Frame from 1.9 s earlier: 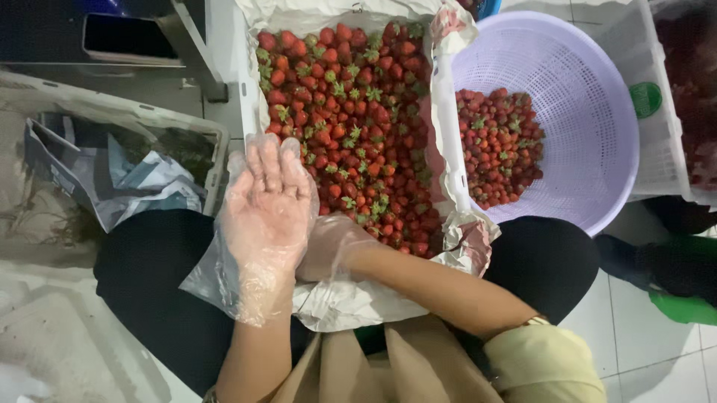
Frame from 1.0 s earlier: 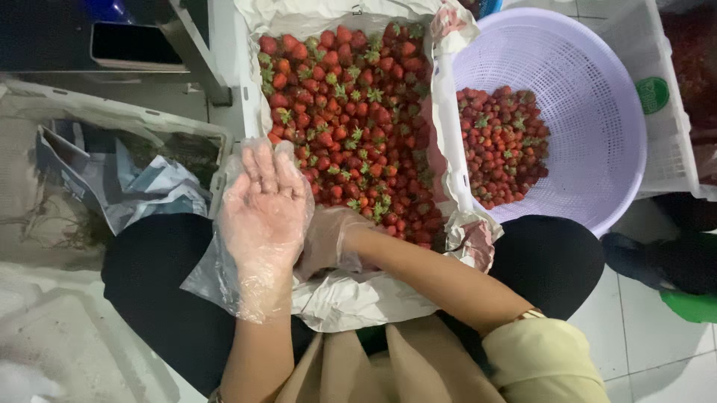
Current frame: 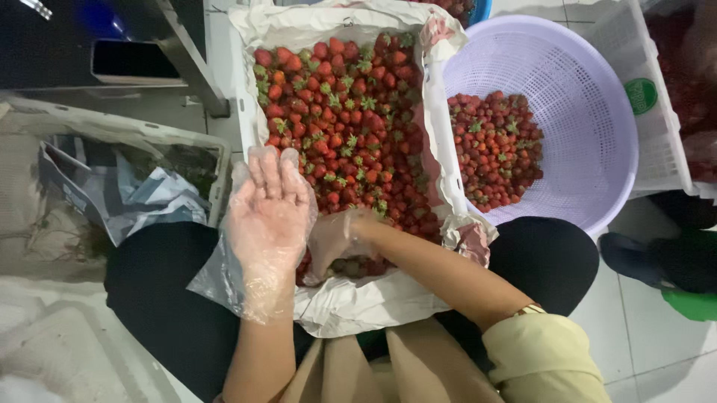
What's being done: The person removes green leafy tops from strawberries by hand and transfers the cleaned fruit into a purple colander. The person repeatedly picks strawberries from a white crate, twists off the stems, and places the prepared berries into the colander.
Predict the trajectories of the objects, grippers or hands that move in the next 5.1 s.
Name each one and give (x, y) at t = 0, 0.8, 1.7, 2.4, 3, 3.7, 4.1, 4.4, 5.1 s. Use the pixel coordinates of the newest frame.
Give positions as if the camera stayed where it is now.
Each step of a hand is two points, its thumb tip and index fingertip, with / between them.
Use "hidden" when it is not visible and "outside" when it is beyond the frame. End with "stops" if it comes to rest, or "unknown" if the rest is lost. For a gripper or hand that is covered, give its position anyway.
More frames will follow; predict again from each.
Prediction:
handful of strawberries: (353, 265) (364, 175) (343, 199) (336, 204) (335, 201) (340, 203) (341, 201) (343, 200) (351, 210)
left hand: (246, 178)/(253, 156) (302, 174)/(328, 161) (313, 177)/(328, 166) (307, 180)/(322, 164) (350, 201)/(332, 165) (302, 176)/(325, 165) (301, 172)/(329, 166) (302, 171)/(330, 168) (325, 183)/(348, 160)
right hand: (317, 282)/(316, 266) (363, 167)/(361, 153) (436, 144)/(421, 136) (432, 140)/(407, 143) (366, 225)/(362, 194) (429, 154)/(395, 172) (454, 155)/(406, 156) (431, 175)/(391, 153) (431, 147)/(404, 152)

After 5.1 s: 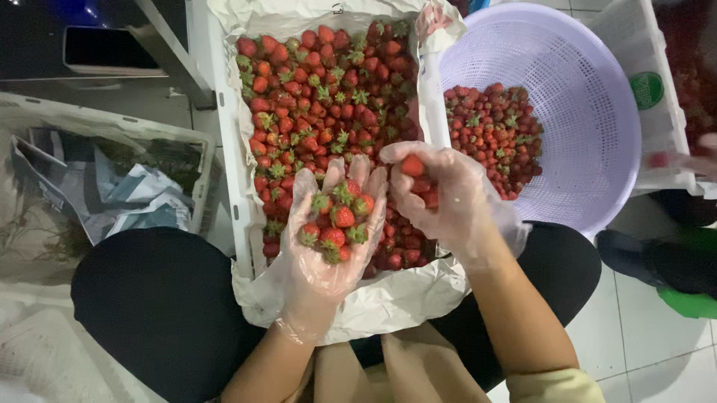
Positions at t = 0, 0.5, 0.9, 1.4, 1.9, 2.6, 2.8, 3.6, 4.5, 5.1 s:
handful of strawberries: (337, 218) (336, 219) (341, 228) (342, 216) (352, 215) (433, 201) (595, 153) hidden hidden hidden
left hand: (309, 189)/(334, 165) (304, 184)/(332, 162) (317, 187)/(352, 168) (329, 206)/(317, 175) (272, 276)/(321, 189) (283, 291)/(278, 215) (169, 299)/(182, 203) (146, 264)/(173, 189) (156, 237)/(182, 181) (194, 196)/(219, 163)
right hand: (423, 152)/(393, 157) (367, 204)/(366, 201) (368, 178)/(356, 178) (373, 177)/(341, 183) (383, 172)/(347, 179) (460, 177)/(448, 161) (586, 158)/(555, 136) (313, 254)/(291, 231) (352, 255)/(336, 209) (330, 249)/(346, 209)

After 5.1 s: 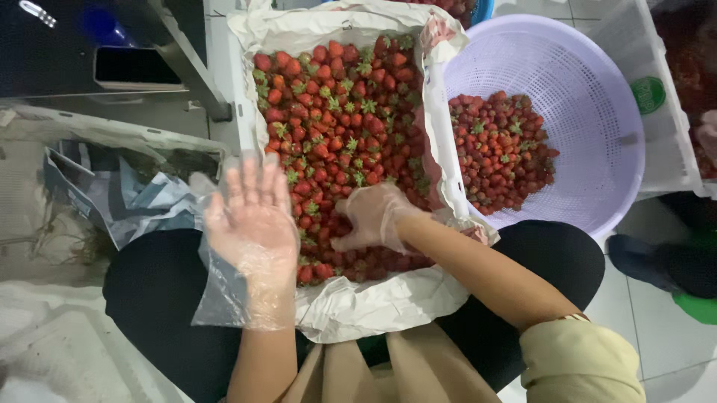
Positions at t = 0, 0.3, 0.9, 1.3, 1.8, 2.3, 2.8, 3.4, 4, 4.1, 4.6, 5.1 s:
handful of strawberries: hidden hidden hidden hidden hidden (364, 160) (338, 205) (332, 210) stops
left hand: (211, 195)/(233, 165) (237, 186)/(254, 165) (270, 183)/(289, 160) (269, 178)/(289, 161) (273, 181)/(289, 162) (295, 185)/(314, 171) (321, 196)/(322, 162) (351, 213)/(317, 170) (355, 220)/(299, 173) (354, 220)/(291, 182) (356, 216)/(295, 183) (346, 212)/(300, 178)
right hand: (337, 248)/(352, 210) (339, 248)/(357, 210) (352, 261)/(361, 223) (335, 274)/(334, 231) (349, 272)/(333, 253) (352, 186)/(357, 159) (332, 253)/(325, 233) (375, 189)/(383, 180) (364, 191)/(350, 186) (365, 193)/(352, 179) (382, 184)/(367, 185) (385, 171)/(365, 176)

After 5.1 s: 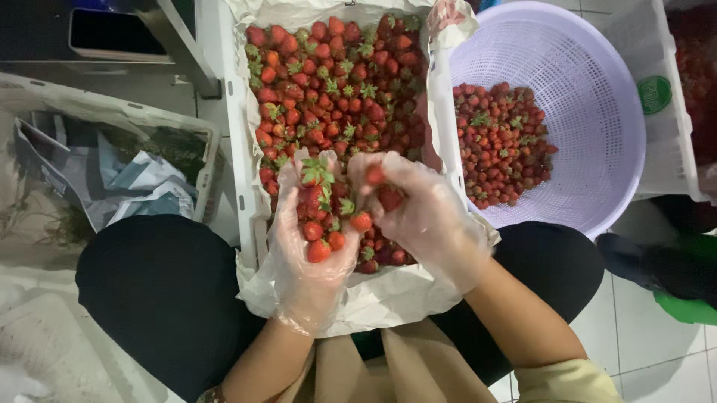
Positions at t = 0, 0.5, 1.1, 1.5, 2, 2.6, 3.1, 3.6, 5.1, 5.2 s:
handful of strawberries: (326, 209) (316, 206) (346, 211) (353, 223) (348, 223) (343, 225) (339, 223) (325, 220) stops
left hand: (344, 211)/(295, 172) (280, 189)/(299, 153) (344, 201)/(327, 160) (381, 221)/(341, 171) (319, 182)/(332, 158) (312, 177)/(343, 145) (301, 178)/(330, 145) (294, 184)/(309, 143) (289, 184)/(301, 149) (287, 182)/(311, 144)
right hand: (388, 169)/(367, 173) (365, 188)/(347, 168) (403, 169)/(410, 125) (358, 179)/(358, 158) (430, 135)/(387, 143) (366, 195)/(368, 184) (385, 182)/(389, 175) (361, 195)/(359, 191) (362, 190)/(360, 189) (369, 180)/(360, 186)

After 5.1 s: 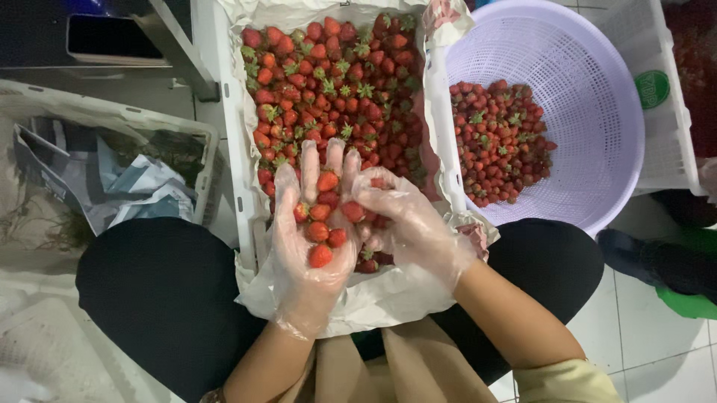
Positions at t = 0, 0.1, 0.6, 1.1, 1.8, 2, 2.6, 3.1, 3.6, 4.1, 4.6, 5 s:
handful of strawberries: (324, 219) (321, 220) (325, 218) (350, 222) (357, 220) (379, 218) hidden hidden hidden hidden hidden hidden
left hand: (285, 185)/(297, 150) (283, 183)/(306, 145) (287, 189)/(308, 150) (304, 226)/(332, 160) (310, 247)/(324, 191) (310, 259)/(323, 192) (122, 306)/(128, 200) (125, 272)/(154, 187) (134, 255)/(169, 179) (131, 239)/(171, 173) (165, 205)/(199, 162) (235, 177)/(264, 146)
right hand: (359, 190)/(356, 190) (365, 180)/(356, 187) (360, 186)/(349, 178) (376, 173)/(343, 181) (390, 181)/(368, 187) (412, 175)/(385, 181) (468, 140)/(486, 124) (302, 285)/(278, 256) (304, 273)/(282, 240) (306, 261)/(306, 232) (329, 258)/(322, 231) (356, 226)/(354, 222)

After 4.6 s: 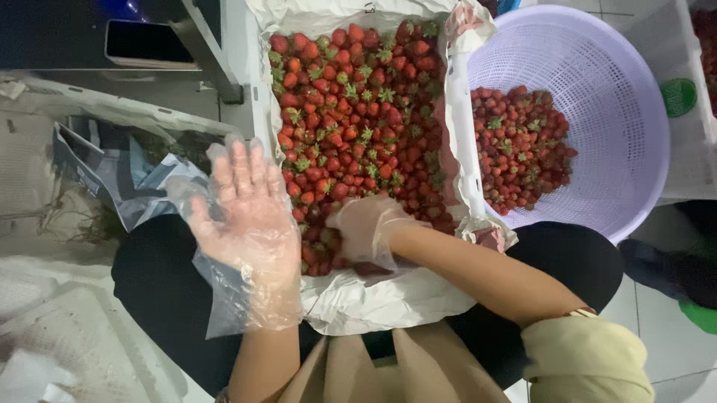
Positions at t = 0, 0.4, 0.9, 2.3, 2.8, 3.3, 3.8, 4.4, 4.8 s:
handful of strawberries: hidden (378, 208) (334, 189) (322, 191) (356, 198) (353, 196) (333, 192) (332, 192) (338, 195)
left hand: (192, 200)/(223, 161) (255, 176)/(282, 147) (304, 156)/(320, 164) (281, 175)/(299, 139) (329, 174)/(352, 166) (321, 179)/(327, 166) (299, 182)/(313, 163) (295, 181)/(310, 161) (302, 186)/(319, 155)
right hand: (343, 255)/(336, 229) (369, 224)/(368, 220) (384, 169)/(377, 156) (362, 236)/(360, 222) (368, 178)/(366, 167) (407, 149)/(397, 144) (380, 205)/(379, 188) (413, 173)/(397, 171) (397, 183)/(400, 190)

